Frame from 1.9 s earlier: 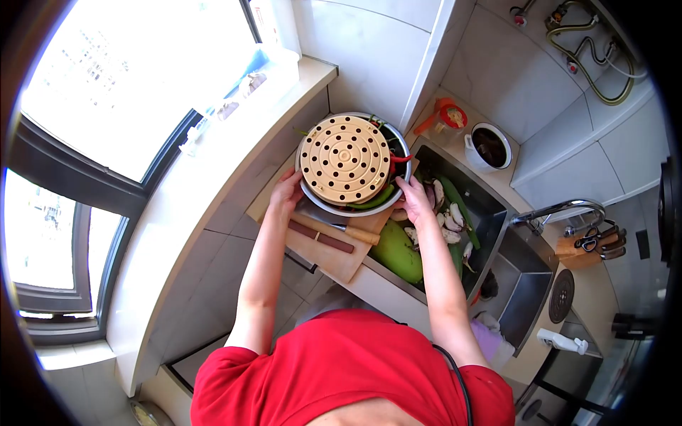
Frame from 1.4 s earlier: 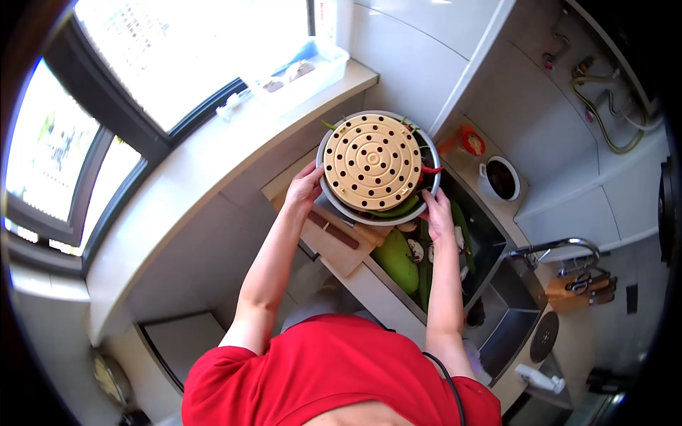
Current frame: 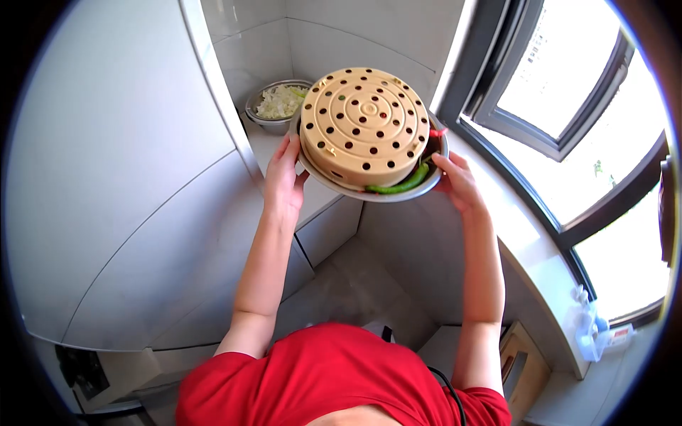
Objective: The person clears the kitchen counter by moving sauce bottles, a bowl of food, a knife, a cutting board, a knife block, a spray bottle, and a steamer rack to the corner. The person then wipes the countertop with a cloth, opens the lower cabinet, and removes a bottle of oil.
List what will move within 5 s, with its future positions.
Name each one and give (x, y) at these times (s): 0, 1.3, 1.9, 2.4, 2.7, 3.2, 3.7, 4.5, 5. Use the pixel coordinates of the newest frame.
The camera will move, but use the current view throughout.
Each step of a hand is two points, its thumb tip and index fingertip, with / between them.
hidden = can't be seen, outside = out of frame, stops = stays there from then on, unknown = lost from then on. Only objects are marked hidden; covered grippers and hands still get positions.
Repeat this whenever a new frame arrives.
metal bowl of peppers with perforated beige steamer on top: (369, 134) (347, 93) (353, 92) (351, 93) (415, 116) stops
left hand: (295, 136)/(295, 130) (279, 110)/(281, 101) (284, 111)/(281, 106) (280, 121)/(286, 122) (327, 267)/(376, 227) (508, 245)/(536, 234) unknown
right hand: (436, 155)/(428, 154) (411, 101)/(416, 98) (422, 97)/(416, 98) (458, 112)/(446, 113) (597, 235)/(554, 219) unknown

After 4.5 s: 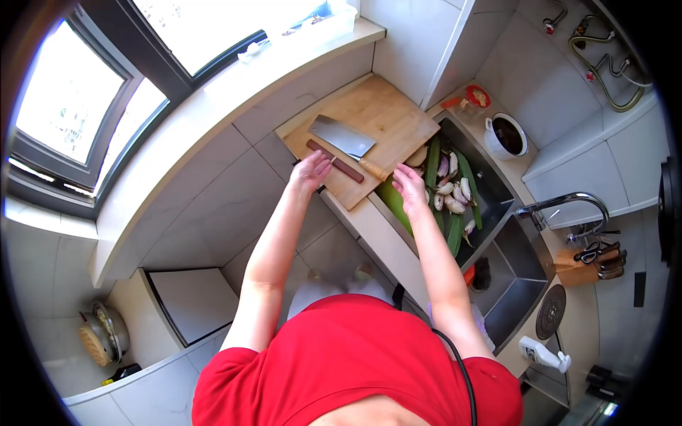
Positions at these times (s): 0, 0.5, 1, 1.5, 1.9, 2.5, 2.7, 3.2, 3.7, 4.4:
small knife in brown wooden sheath: (335, 161) (335, 161) (335, 161) (337, 163) (340, 162) (259, 184) (212, 224) (148, 297) (149, 309) (145, 308)
cleaver with wooden handle: (347, 142) (349, 141) (361, 138) (361, 131) (354, 129) stops
left hand: (318, 150)/(319, 152) (353, 148)/(352, 155) (356, 141)/(358, 139) (315, 146)/(327, 136) (315, 150)/(324, 143) (218, 200)/(217, 191) (182, 250)/(176, 245) (133, 311)/(133, 312) (138, 318)/(141, 322) (130, 309)/(128, 310)
right hand: (396, 171)/(398, 166) (376, 178)/(385, 164) (390, 170)/(394, 161) (389, 166)/(395, 157) (351, 174)/(353, 159) (265, 178)/(262, 171) (215, 211)/(214, 207) (144, 287)/(145, 285) (143, 302)/(143, 299) (144, 283)/(144, 284)

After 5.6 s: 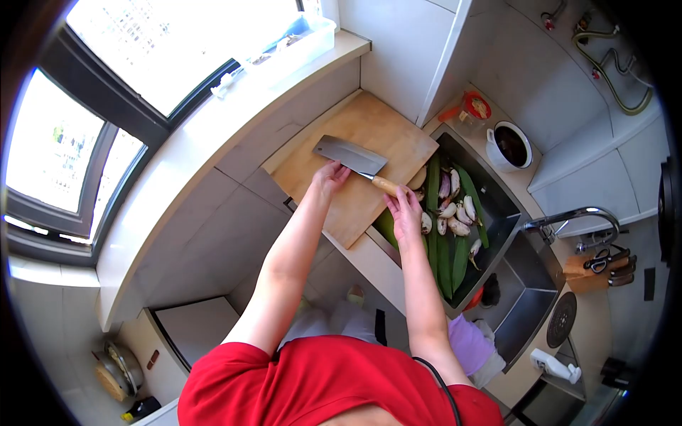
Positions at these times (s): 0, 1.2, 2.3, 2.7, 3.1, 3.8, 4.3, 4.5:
cleaver with wooden handle: (356, 159) (142, 356) (145, 370) (142, 367) stops
left hand: (337, 159)/(338, 157) (149, 363)/(147, 362) (153, 376)/(152, 378) (153, 373)/(154, 375) (154, 373)/(156, 376) (150, 372)/(151, 374) (154, 328)/(156, 317) (167, 291)/(171, 281)
right hand: (399, 189)/(400, 186) (140, 329)/(142, 325) (151, 359)/(148, 354) (132, 344)/(135, 340) (140, 351)/(138, 345) (136, 345)/(135, 340) (158, 280)/(158, 279) (186, 248)/(185, 246)

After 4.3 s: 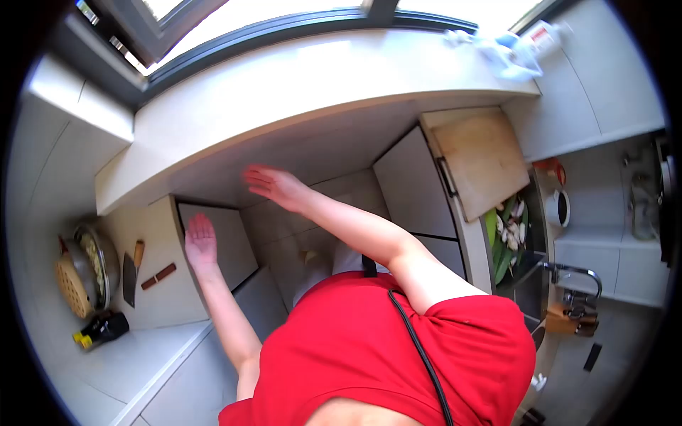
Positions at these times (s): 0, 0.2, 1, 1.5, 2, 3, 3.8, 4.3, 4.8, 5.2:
wooden cutting board: (480, 160) (480, 160) (488, 163) (483, 171) (497, 177) (75, 196) (31, 185) (41, 188) (62, 193) (68, 192)
left hand: (185, 232)/(192, 218) (246, 187)/(256, 177) (474, 120)/(465, 115) (470, 131)/(459, 127) (469, 153)/(456, 147) (43, 290)/(47, 272) unknown
right hand: (259, 169)/(250, 167) (348, 149)/(334, 144) (517, 194)/(513, 191) (519, 191)/(511, 191) (539, 210)/(527, 202) (80, 256)/(90, 257) (24, 218)/(24, 211) (28, 217)/(27, 210) (49, 212)/(50, 205) (65, 213)/(69, 206)

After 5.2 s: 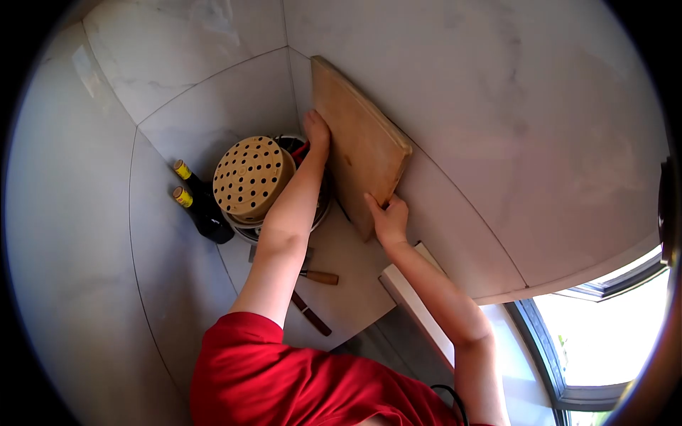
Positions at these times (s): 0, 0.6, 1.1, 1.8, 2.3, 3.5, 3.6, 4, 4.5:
wooden cutting board: (357, 141) (359, 143) (356, 139) (344, 138) stops
left hand: (311, 110)/(316, 111) (328, 106)/(320, 105) (362, 126)/(344, 114) (328, 126)/(328, 128) (314, 182)/(326, 176) (424, 335)/(449, 331) (447, 368)/(470, 365) outside unknown
right hand: (367, 196)/(373, 195) (380, 208)/(392, 199) (385, 199)/(388, 203) (385, 197)/(386, 187) (403, 225)/(391, 213) outside/(511, 412) outside unknown

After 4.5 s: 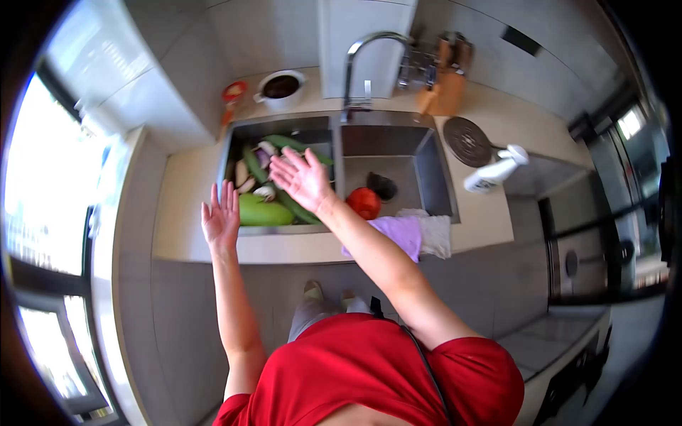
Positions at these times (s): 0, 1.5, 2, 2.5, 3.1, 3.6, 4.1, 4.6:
wooden knife block with knives and scissors: (445, 87) (445, 84) (443, 85) (443, 85) (438, 93) (362, 122) (182, 308) (181, 414)
left hand: (203, 201)/(216, 183) (443, 89)/(417, 71) (447, 91)/(438, 78) (444, 100)/(432, 81) (445, 113)/(426, 86) (376, 147)/(339, 116) (206, 330)/(167, 323) (194, 417)/outside
right hand: (309, 149)/(284, 150) (455, 94)/(464, 89) (450, 95)/(461, 89) (453, 94)/(462, 88) (453, 107)/(458, 99) (383, 129)/(388, 108) (204, 305)/(192, 276) (182, 405)/(165, 396)

